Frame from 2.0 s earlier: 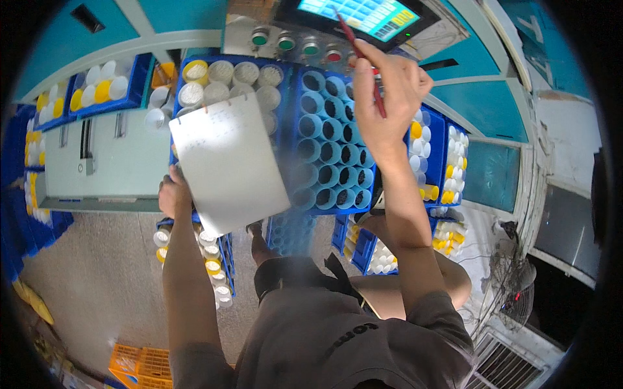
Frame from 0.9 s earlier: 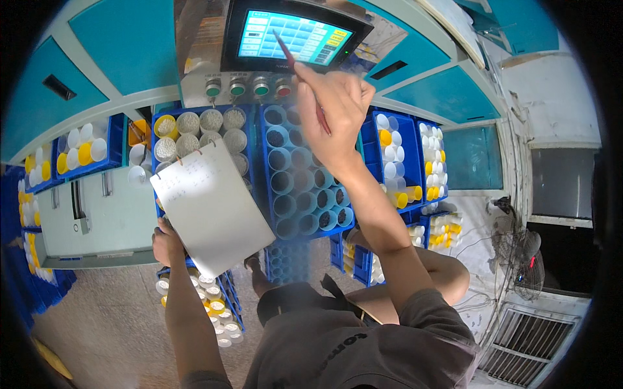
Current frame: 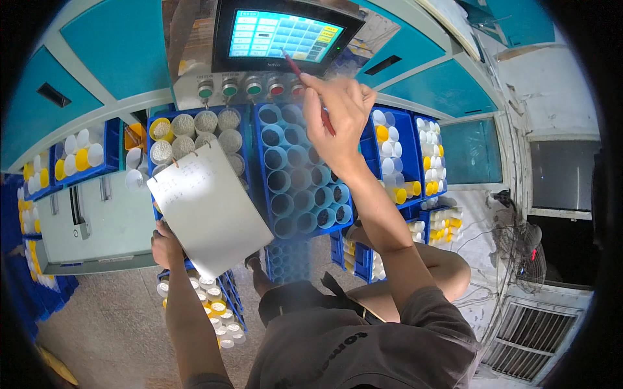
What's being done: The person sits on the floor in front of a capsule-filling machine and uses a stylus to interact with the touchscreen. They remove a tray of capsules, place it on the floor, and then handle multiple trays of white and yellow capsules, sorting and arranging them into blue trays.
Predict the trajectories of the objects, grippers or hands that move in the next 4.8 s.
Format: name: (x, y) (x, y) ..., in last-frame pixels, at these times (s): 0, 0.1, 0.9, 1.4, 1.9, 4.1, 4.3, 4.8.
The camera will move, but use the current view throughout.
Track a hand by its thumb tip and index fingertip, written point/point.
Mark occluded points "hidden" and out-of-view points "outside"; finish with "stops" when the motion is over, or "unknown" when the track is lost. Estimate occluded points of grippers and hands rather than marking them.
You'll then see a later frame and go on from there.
red stylus pen: (309, 90) (307, 91) (312, 84) (320, 91) (335, 98) (291, 82) (287, 83) (296, 88)
right hand: (306, 92)/(306, 79) (305, 95)/(304, 81) (314, 90)/(312, 76) (319, 92)/(319, 80) (334, 98)/(333, 90) (297, 88)/(293, 73) (288, 88)/(282, 72) (295, 88)/(293, 75)

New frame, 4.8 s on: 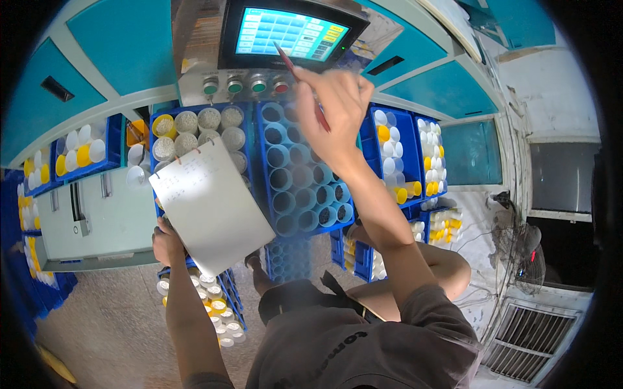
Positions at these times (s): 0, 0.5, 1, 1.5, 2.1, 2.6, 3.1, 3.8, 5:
red stylus pen: (302, 86) (282, 82) (302, 110) (310, 94) (286, 91) (295, 83) (311, 74) (307, 88) (327, 96)
left hand: (161, 218)/(163, 230) (161, 218)/(163, 230) (162, 216)/(164, 229) (154, 245)/(161, 247) (156, 245)/(167, 249) (157, 244)/(161, 245) stops
right hand: (301, 85)/(299, 73) (283, 87)/(279, 70) (300, 114)/(296, 102) (307, 97)/(308, 85) (284, 94)/(284, 79) (293, 86)/(293, 72) (311, 80)/(308, 65) (305, 92)/(304, 77) (324, 95)/(325, 83)

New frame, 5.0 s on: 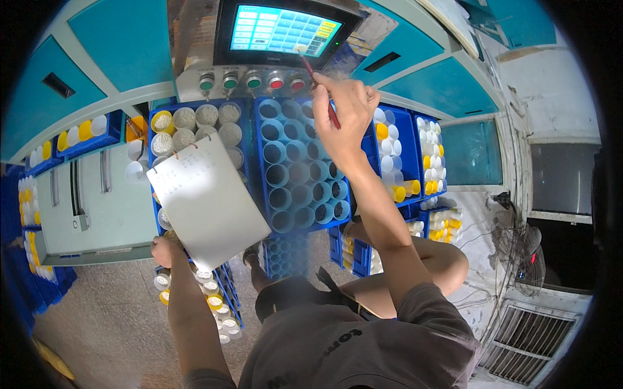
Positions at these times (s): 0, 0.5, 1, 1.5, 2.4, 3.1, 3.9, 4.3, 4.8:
red stylus pen: (320, 90) (316, 80) (320, 77) (334, 73) (286, 75) (293, 76) (271, 88) (284, 94) (292, 88)
right hand: (317, 89)/(318, 77) (311, 83)/(313, 71) (317, 83)/(320, 69) (331, 80)/(332, 67) (288, 77)/(286, 62) (291, 78)/(294, 63) (267, 93)/(267, 78) (280, 99)/(275, 88) (287, 94)/(283, 80)

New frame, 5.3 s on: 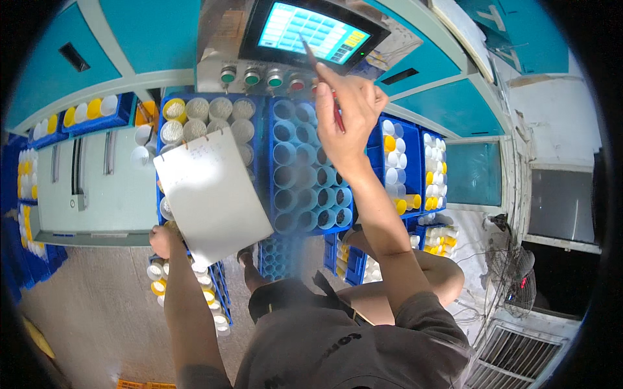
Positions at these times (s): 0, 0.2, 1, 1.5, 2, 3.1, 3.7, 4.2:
red stylus pen: (323, 82) (317, 77) (328, 93) (329, 83) (350, 85) (359, 87) (348, 101) (313, 77)
right hand: (319, 88)/(322, 71) (315, 83)/(316, 68) (325, 95)/(326, 84) (325, 88)/(329, 74) (346, 88)/(348, 76) (352, 87)/(356, 74) (347, 102)/(348, 92) (311, 84)/(314, 69)

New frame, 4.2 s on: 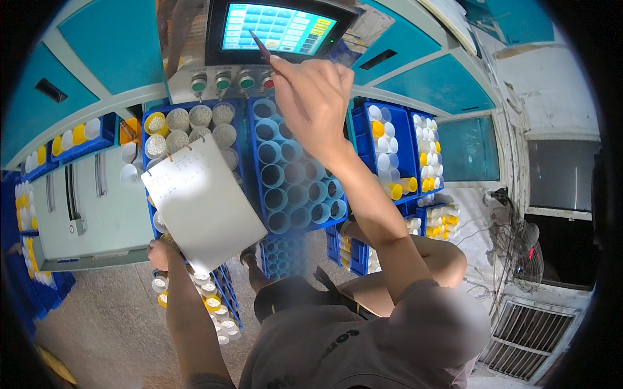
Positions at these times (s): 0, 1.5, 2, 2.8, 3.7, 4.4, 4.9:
red stylus pen: (278, 73) (369, 97) hidden hidden hidden hidden hidden
white ring-bound notebook: (202, 203) (202, 203) (202, 202) (117, 123) hidden hidden hidden
left hand: (151, 242)/(155, 245) (151, 238)/(154, 241) (183, 252)/(187, 244) (120, 276)/(111, 253) (191, 212)/(172, 194) (159, 233)/(151, 230) (163, 228)/(152, 230)
right hand: (278, 81)/(278, 65) (399, 108)/(403, 100) unknown

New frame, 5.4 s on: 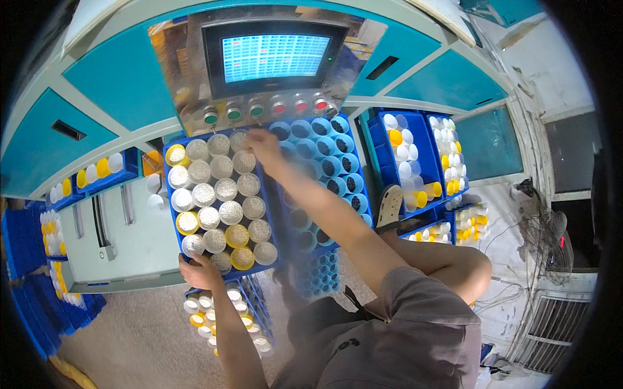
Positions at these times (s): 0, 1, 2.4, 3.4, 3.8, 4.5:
blue tray of white and yellow cups with white capsules: (220, 202) (220, 202) (220, 202) (221, 208) (217, 214) (242, 301)
left hand: (192, 252)/(180, 256) (190, 254)/(179, 256) (191, 255)/(180, 258) (212, 249)/(209, 222) (223, 275)/(221, 276) (248, 350)/(241, 346)
right hand: (250, 138)/(249, 132) (283, 153)/(281, 155) (337, 125)/(336, 130) (250, 243)/(237, 219) (269, 259)/(267, 238) (270, 248)/(277, 240)

